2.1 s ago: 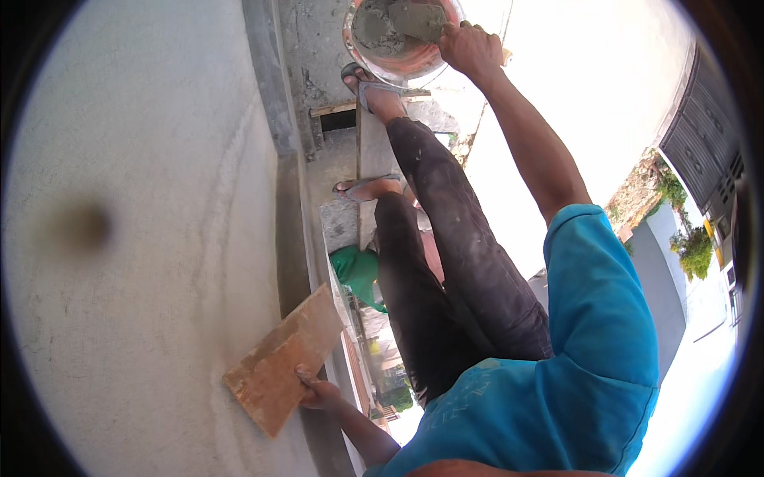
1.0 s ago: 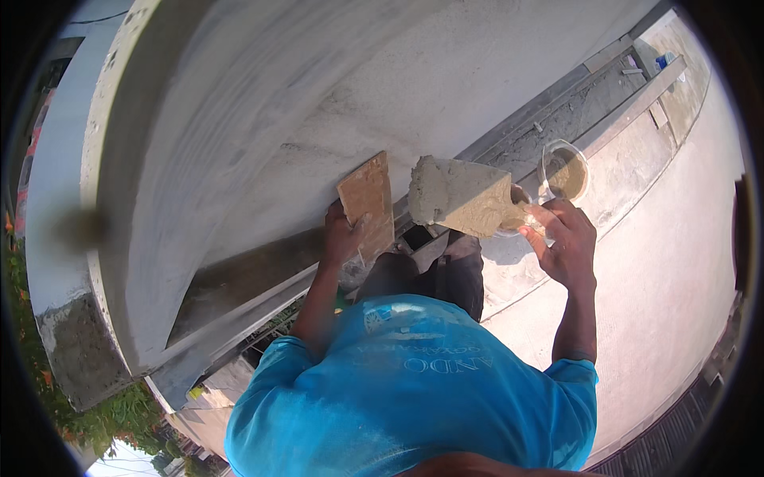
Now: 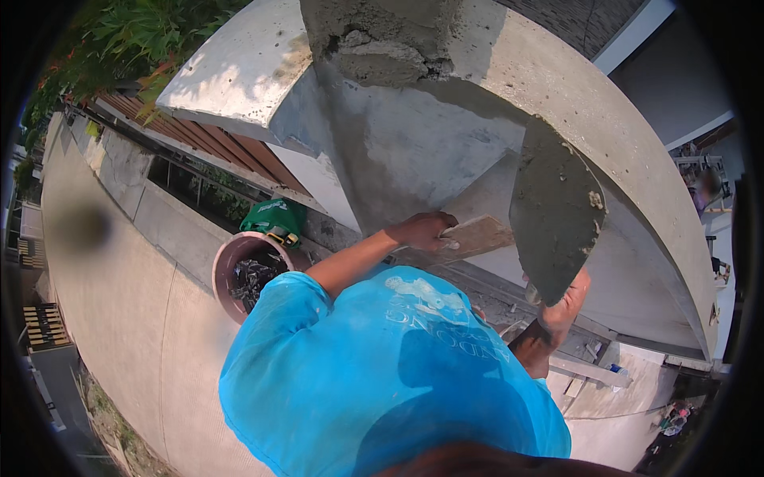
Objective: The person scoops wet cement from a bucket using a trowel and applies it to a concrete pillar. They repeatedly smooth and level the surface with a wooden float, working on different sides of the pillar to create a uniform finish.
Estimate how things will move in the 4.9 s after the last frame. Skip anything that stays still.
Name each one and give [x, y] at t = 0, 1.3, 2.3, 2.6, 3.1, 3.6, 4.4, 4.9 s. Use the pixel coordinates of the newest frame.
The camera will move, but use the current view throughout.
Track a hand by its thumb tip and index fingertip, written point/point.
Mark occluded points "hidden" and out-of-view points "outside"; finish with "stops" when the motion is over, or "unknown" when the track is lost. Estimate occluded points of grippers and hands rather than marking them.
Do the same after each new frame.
metal cement trowel: [555, 221] [447, 170] [347, 119] [346, 106] [434, 158] [337, 236] [442, 137] [432, 108]
wooden mortar board: [468, 240] [468, 250] [511, 257] [499, 257] [459, 252] [472, 242] [508, 254] [489, 253]
left hand: [455, 248]/[457, 231] [449, 250]/[459, 233] [451, 248]/[458, 232] [446, 255]/[454, 239] [448, 257]/[452, 242] [448, 252]/[454, 234] [439, 250]/[450, 242] [445, 253]/[456, 244]
right hand: [541, 259]/[527, 249] [473, 238]/[487, 230] [401, 184]/[408, 183] [398, 170]/[409, 163] [477, 225]/[487, 221] [442, 283]/[469, 258] [429, 229]/[437, 217] [403, 193]/[412, 187]

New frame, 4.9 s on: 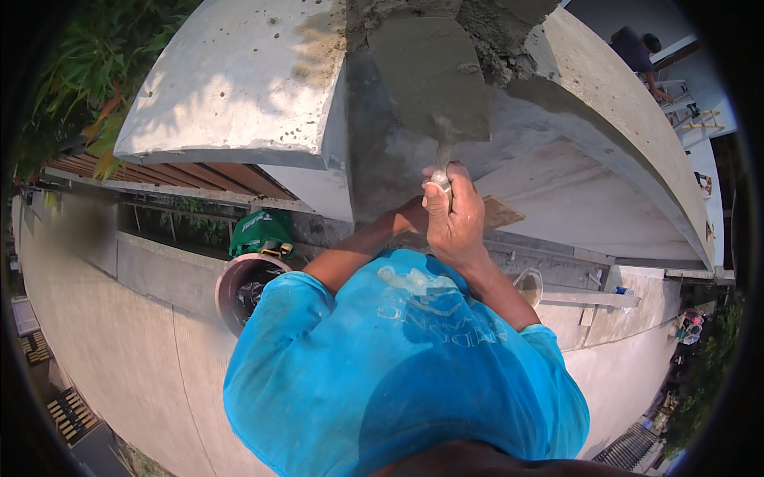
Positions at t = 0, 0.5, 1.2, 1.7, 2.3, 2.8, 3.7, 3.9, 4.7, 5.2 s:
metal cement trowel: [434, 86] [506, 145] [551, 90] [546, 142] [455, 114] [498, 116] outside [505, 16] outside outside
wooden mortar board: [497, 215] [478, 217] [475, 218] [471, 215] [495, 208] [472, 214] [474, 215] [470, 211] stops
right hand: [424, 185]/[427, 175] [528, 221]/[540, 207] [584, 195]/[593, 181] [535, 234]/[534, 220] [453, 208]/[457, 194] [551, 208]/[566, 188] [656, 108]/[657, 79] [617, 146]/[631, 116] [631, 123]/[644, 86] [653, 104]/[658, 73]

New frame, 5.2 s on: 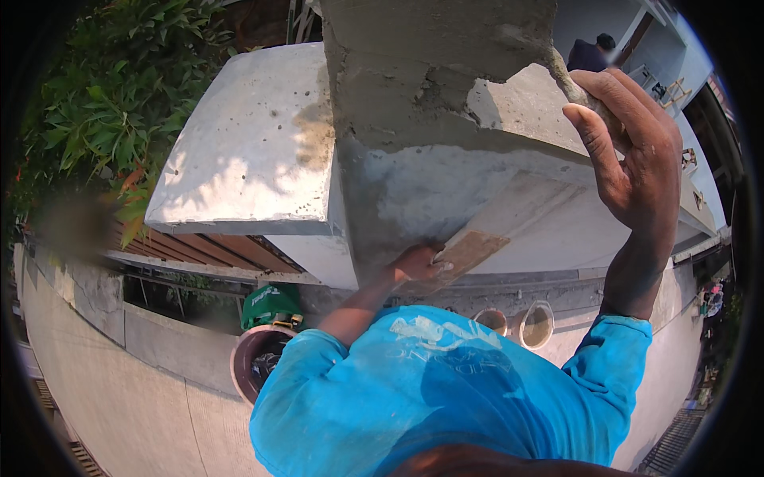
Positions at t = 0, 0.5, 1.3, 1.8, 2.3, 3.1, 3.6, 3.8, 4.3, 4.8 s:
metal cement trowel: [460, 36] [433, 78] [651, 298] [530, 358] [481, 332] [475, 330] [498, 338] [517, 341] [534, 361] [549, 343]
wooden mortar board: [461, 256] [462, 258] [465, 273] [433, 268] [420, 270] [435, 268] [484, 288] [497, 296] [490, 295] [523, 293]
left hand: [451, 267]/[446, 259] [451, 268]/[445, 257] [455, 278]/[449, 270] [439, 275]/[428, 267] [425, 276]/[413, 265] [440, 274]/[430, 263] [485, 282]/[481, 278] [500, 285]/[497, 285] [495, 280]/[491, 282] [526, 275]/[522, 279]
right hand: [572, 116]/[573, 86] [541, 144]/[548, 119] [619, 337]/[618, 324] [506, 353]/[512, 358] [477, 340]/[477, 342] [473, 340]/[468, 343] [495, 352]/[486, 353] [507, 344]/[501, 347] [508, 344]/[511, 347] [537, 360]/[543, 360]

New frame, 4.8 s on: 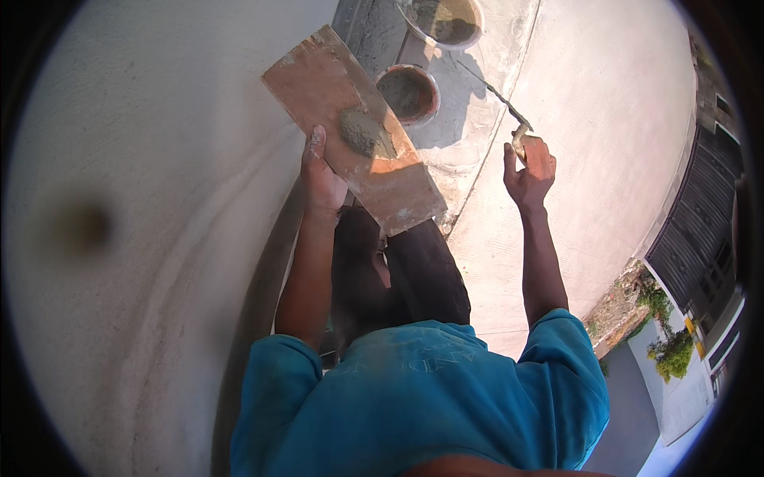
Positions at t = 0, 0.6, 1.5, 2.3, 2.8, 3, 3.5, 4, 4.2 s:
metal cement trowel: [494, 92] [480, 168] [474, 183] outside outside outside outside outside outside
wooden mortar board: [356, 131] [357, 188] [332, 216] [342, 178] [351, 181] [351, 172] [353, 168] [351, 171] [351, 179]
left hand: [315, 128]/[327, 113] [300, 183]/[332, 135] [267, 224]/[285, 167] [272, 186]/[288, 149] [280, 187]/[302, 143] [281, 176]/[302, 133] [279, 175]/[302, 130] [285, 177]/[308, 132] [284, 187]/[305, 141]
right hand: [507, 147]/[515, 137] [549, 184]/[545, 180] [558, 176]/[565, 181] outside outside outside outside outside outside

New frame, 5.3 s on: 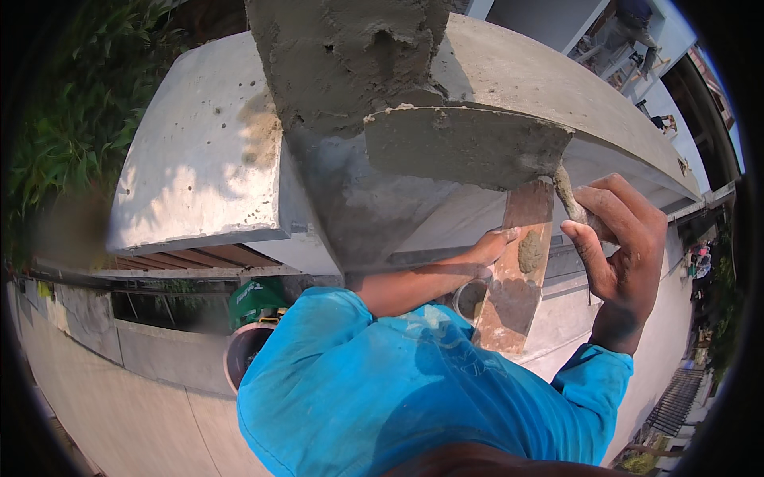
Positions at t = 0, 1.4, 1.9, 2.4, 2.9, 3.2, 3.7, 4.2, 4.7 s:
metal cement trowel: [481, 147] [400, 108] [458, 92] [438, 176] [436, 110] [438, 71] [413, 96] [453, 82] [406, 100]
wooden mortar board: [517, 267] [513, 276] [519, 263] [512, 284] [517, 268] stops
right hand: [562, 222]/[577, 198] [509, 189]/[517, 158] [561, 169]/[567, 137] [531, 215]/[537, 190] [533, 177]/[541, 149] [549, 152]/[556, 122] [519, 168]/[524, 141] [590, 143]/[591, 107] [517, 163]/[526, 133]

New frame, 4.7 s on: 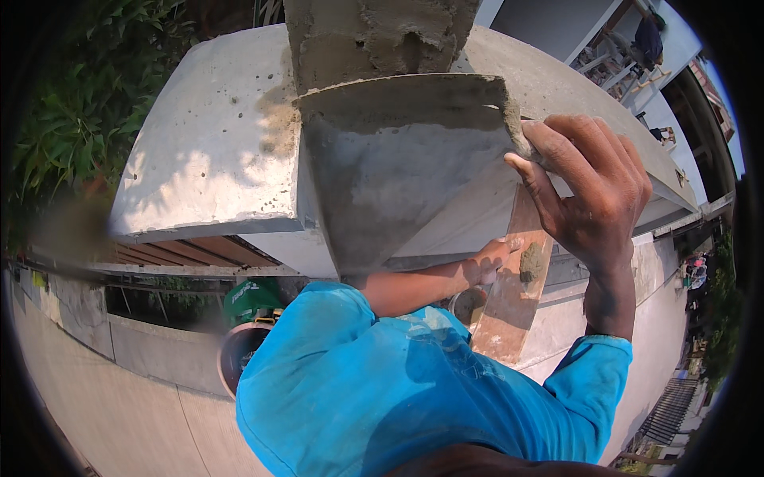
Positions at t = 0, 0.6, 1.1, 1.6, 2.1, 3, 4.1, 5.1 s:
metal cement trowel: [418, 100] [454, 20] [493, 11] [418, 58] [434, 3] outside [538, 318] [528, 304]
wooden mortar board: [516, 278] [517, 274] [516, 273] [516, 272] [515, 274] [515, 272] [535, 263] [475, 250]
left hand: [520, 241]/[525, 245] [521, 239]/[525, 245] [520, 238]/[525, 245] [521, 239]/[529, 246] [519, 238]/[525, 244] [521, 237]/[525, 240] [547, 240]/[542, 240] [467, 279]/[478, 284]
right hand: [522, 165]/[532, 135] [588, 93]/[589, 61] [613, 112]/[618, 75] [539, 131]/[548, 98] [572, 69]/[577, 38] [571, 66]/[577, 39] [540, 360]/[548, 355] [548, 328]/[558, 315]

